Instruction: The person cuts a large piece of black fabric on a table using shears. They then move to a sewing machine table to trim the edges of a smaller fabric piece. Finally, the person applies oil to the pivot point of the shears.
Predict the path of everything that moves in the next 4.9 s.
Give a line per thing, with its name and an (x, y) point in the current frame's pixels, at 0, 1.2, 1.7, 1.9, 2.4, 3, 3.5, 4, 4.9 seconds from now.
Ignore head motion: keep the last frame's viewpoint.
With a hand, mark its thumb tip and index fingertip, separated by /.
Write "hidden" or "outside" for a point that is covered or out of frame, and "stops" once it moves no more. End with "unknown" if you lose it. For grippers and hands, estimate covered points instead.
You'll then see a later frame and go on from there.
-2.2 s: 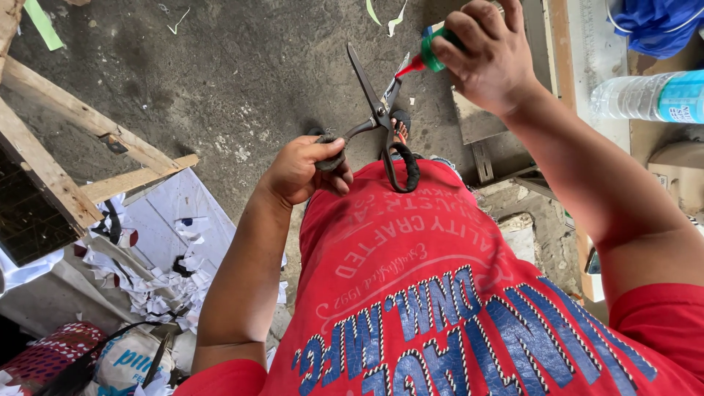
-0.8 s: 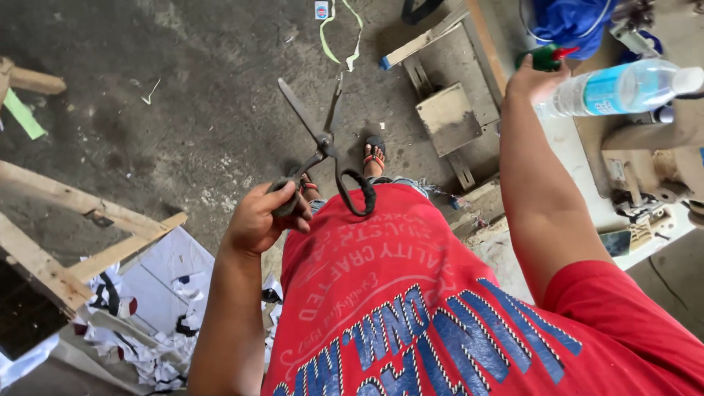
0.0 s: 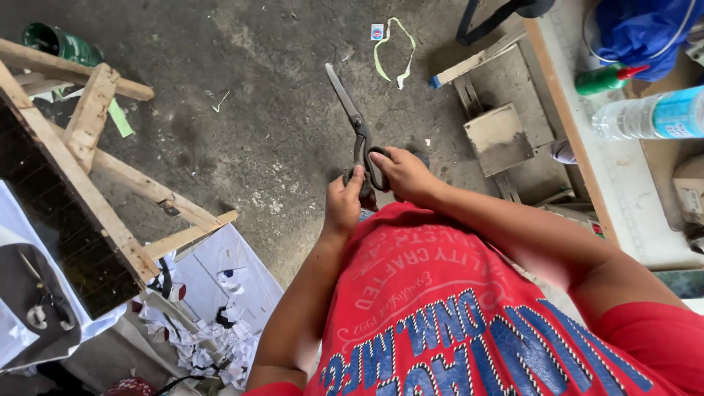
large metal shears: (360, 130) (348, 142) (369, 151) (367, 153) (360, 161) (347, 155) (360, 153) (362, 168) (359, 177)
green oil bottle with red nozzle: (603, 79) (603, 79) (603, 79) (603, 79) (603, 79) (579, 70) (409, 87) (371, 111) (363, 130)
left hand: (363, 168)/(374, 182) (368, 163)/(371, 155) (381, 180)/(384, 182) (381, 181)/(380, 180) (371, 186)/(371, 187) (365, 182)/(359, 189) (375, 180)/(373, 185) (375, 187)/(380, 190) (374, 194)/(378, 199)
right hand: (371, 157)/(377, 172) (388, 205)/(387, 188) (584, 98)/(605, 95) (580, 100)/(602, 100) (570, 83)/(633, 91) (562, 78)/(596, 66) (420, 88)/(408, 75) (387, 93)/(367, 100) (367, 116)/(357, 127)

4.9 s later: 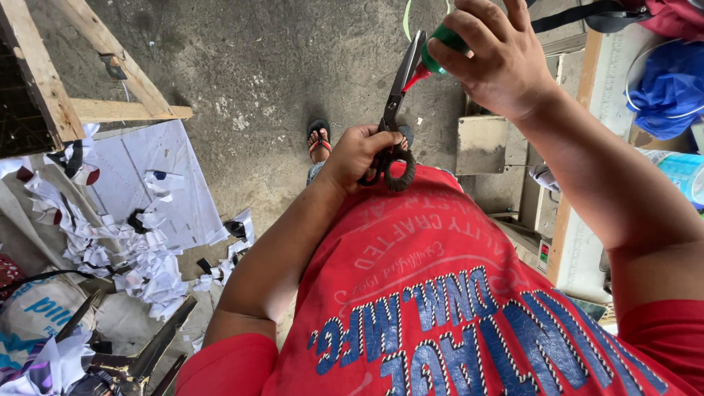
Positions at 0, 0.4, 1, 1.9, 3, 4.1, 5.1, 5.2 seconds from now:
large metal shears: (392, 110) (394, 110) (393, 108) (391, 107) (314, 62) (336, 96) (146, 308) (113, 340)
green oil bottle with red nozzle: (445, 48) (454, 36) (457, 11) outside (626, 134) (587, 180) hidden hidden
left hand: (399, 136)/(400, 143) (402, 137)/(402, 142) (400, 137)/(402, 140) (397, 138)/(399, 144) (334, 101)/(314, 111) (307, 122)/(328, 104) (296, 360)/(294, 352) (276, 388)/(272, 374)
right hand: (448, 38)/(434, 44) (456, 26)/(441, 31) (464, 11)/(447, 11) outside (611, 121)/(640, 148) (346, 152)/(351, 154) (169, 310)/(173, 301) (140, 348)/(133, 327)

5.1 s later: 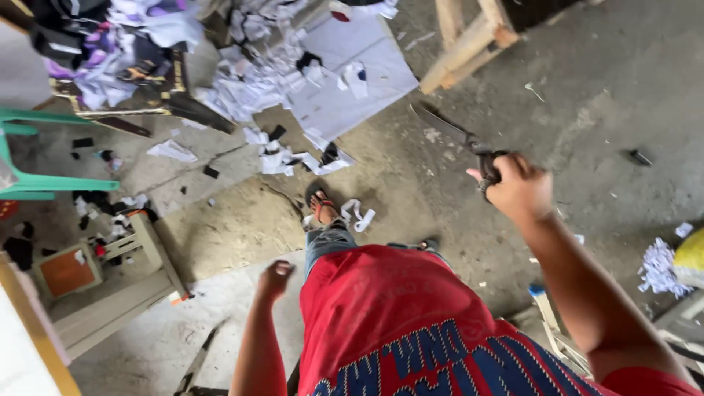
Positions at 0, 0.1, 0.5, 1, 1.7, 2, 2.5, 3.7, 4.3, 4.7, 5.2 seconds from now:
large metal shears: (471, 143) (454, 124) (419, 3) outside outside outside outside outside outside outside outside
left hand: (290, 274)/(288, 266) (250, 265)/(257, 253) (201, 260)/(204, 266) (229, 179)/(232, 182) (214, 80)/(220, 86) (183, 2)/(186, 12) outside outside outside outside outside
right hand: (477, 164)/(497, 168) (453, 151)/(487, 144) (471, 9)/(478, 24) outside outside outside outside outside outside outside outside

